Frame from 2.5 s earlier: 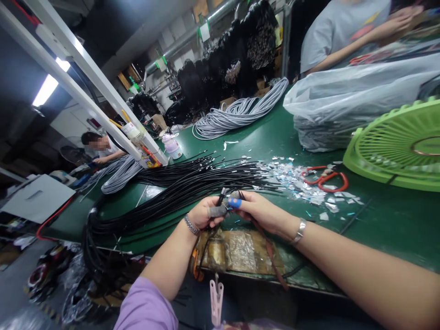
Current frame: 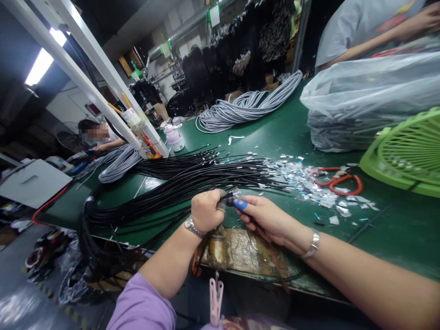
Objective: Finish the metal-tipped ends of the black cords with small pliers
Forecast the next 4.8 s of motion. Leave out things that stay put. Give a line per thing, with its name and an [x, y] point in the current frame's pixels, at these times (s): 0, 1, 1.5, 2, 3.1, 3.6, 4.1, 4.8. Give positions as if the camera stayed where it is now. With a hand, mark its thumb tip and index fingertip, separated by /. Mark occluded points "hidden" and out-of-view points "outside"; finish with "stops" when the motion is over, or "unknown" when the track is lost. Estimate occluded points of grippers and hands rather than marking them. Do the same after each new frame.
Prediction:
small pliers with reddish-brown strap: [239, 206] [240, 205] [241, 206] [247, 202] [241, 205] [240, 205] [242, 206] [242, 208]
left hand: [219, 203]/[224, 197] [221, 201]/[226, 195] [231, 195]/[225, 200] [234, 195]/[225, 199] [233, 196]/[223, 200] [232, 197]/[224, 199] [234, 196]/[224, 199] [230, 195]/[224, 201]
right hand: [227, 202]/[239, 211] [227, 202]/[239, 210] [231, 202]/[233, 208] [233, 197]/[234, 197] [232, 201]/[240, 212] [230, 200]/[242, 212] [236, 201]/[233, 210] [235, 203]/[227, 207]

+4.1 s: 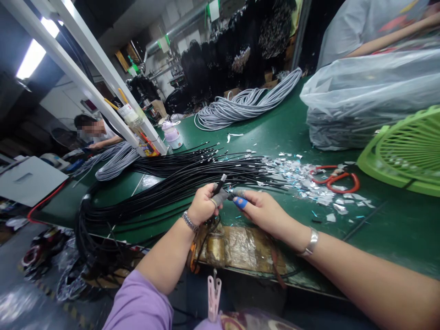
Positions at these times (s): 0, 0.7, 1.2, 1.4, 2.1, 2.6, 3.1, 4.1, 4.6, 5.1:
small pliers with reddish-brown strap: [241, 204] [241, 205] [247, 202] [244, 200] [251, 197] [248, 206] [249, 203] [250, 200] stops
left hand: [232, 193]/[222, 197] [228, 193]/[222, 199] [231, 193]/[226, 198] [233, 196]/[227, 199] [232, 195]/[225, 198] [237, 201]/[227, 200] stops
right hand: [234, 199]/[232, 208] [233, 201]/[226, 205] [231, 193]/[239, 200] [228, 198]/[237, 201] [232, 197]/[238, 199] [235, 205]/[237, 210] [234, 201]/[236, 206] [235, 200]/[238, 205] [233, 197]/[239, 199] [230, 203]/[237, 200]

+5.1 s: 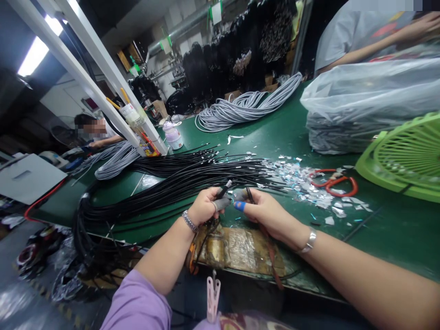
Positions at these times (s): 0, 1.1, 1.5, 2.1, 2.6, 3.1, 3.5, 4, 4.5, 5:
small pliers with reddish-brown strap: [252, 200] [251, 203] [252, 208] [259, 202] [268, 184] [254, 199] [257, 201] stops
right hand: [230, 204]/[237, 201] [235, 203]/[237, 206] [237, 211]/[245, 213] [237, 204]/[244, 209] [245, 186]/[251, 189] [232, 199]/[239, 206] [241, 204]/[235, 200] [236, 200]/[237, 198] [238, 200]/[238, 196] [234, 201]/[237, 194]

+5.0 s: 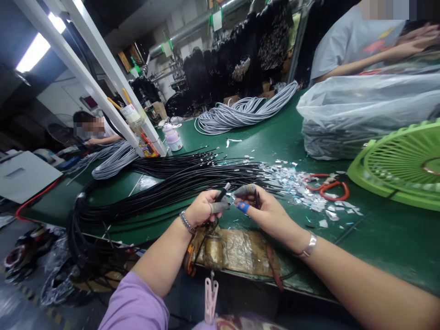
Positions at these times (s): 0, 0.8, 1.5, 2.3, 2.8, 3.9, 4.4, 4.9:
small pliers with reddish-brown strap: [258, 201] [257, 197] [249, 201] [248, 205] [250, 207] [247, 208] [250, 207] [248, 211]
right hand: [233, 203]/[236, 196] [235, 198]/[235, 192] [231, 197]/[231, 197] [228, 206]/[235, 209] [233, 207]/[237, 211] [234, 206]/[237, 213] [235, 206]/[236, 210] [236, 210]/[241, 213]

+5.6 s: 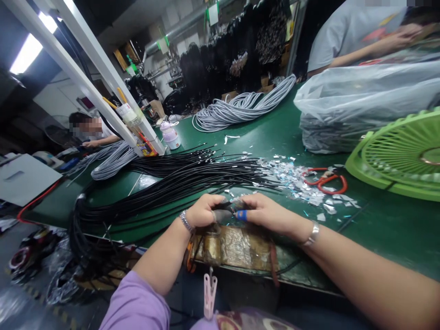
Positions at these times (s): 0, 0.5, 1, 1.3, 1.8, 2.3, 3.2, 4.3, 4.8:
small pliers with reddish-brown strap: [250, 208] [251, 204] [253, 197] [249, 196] [248, 199] [252, 196] stops
small bunch of black metal-tipped cords: [223, 205] [222, 200] [215, 192] [216, 195] [216, 195] [219, 198] [216, 194] [221, 196] [221, 195]
left hand: [232, 217]/[225, 217] [237, 212]/[229, 212] [232, 201]/[220, 202] [231, 200]/[222, 203] [231, 202]/[224, 204] [232, 207]/[227, 208] [232, 202]/[222, 203] [236, 205]/[225, 204] [235, 206]/[227, 200]
right hand: [237, 217]/[242, 220] [238, 209]/[242, 212] [234, 197]/[238, 199] [231, 194]/[236, 203] [227, 204]/[234, 205] [230, 197]/[236, 199] [228, 203]/[233, 202] [229, 205]/[232, 193] [232, 203]/[228, 183]

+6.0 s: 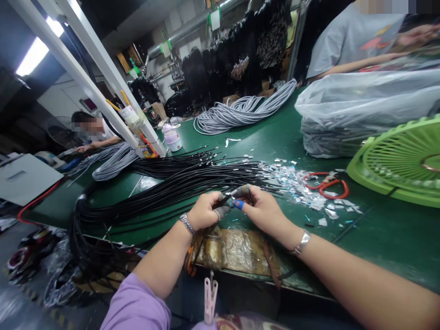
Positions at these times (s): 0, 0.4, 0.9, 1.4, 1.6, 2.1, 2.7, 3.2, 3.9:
small pliers with reddish-brown strap: [251, 201] [246, 202] [247, 202] [252, 198] [250, 199] [247, 203] [246, 206] [245, 263] [231, 320]
small bunch of black metal-tipped cords: [222, 201] [217, 194] [219, 196] [216, 192] [220, 195] [218, 194] [222, 201] [220, 263] outside
left hand: [233, 209]/[226, 207] [232, 202]/[221, 199] [232, 204]/[222, 203] [232, 200]/[219, 199] [234, 204]/[223, 203] [232, 202]/[221, 200] [232, 212]/[222, 216] [230, 284]/[227, 289] outside
right hand: [230, 200]/[233, 198] [226, 206]/[224, 198] [225, 206]/[235, 208] [230, 199]/[236, 201] [229, 199]/[238, 203] [228, 199]/[230, 204] [230, 214]/[233, 214] [244, 296]/[248, 286] [216, 297]/[223, 323]

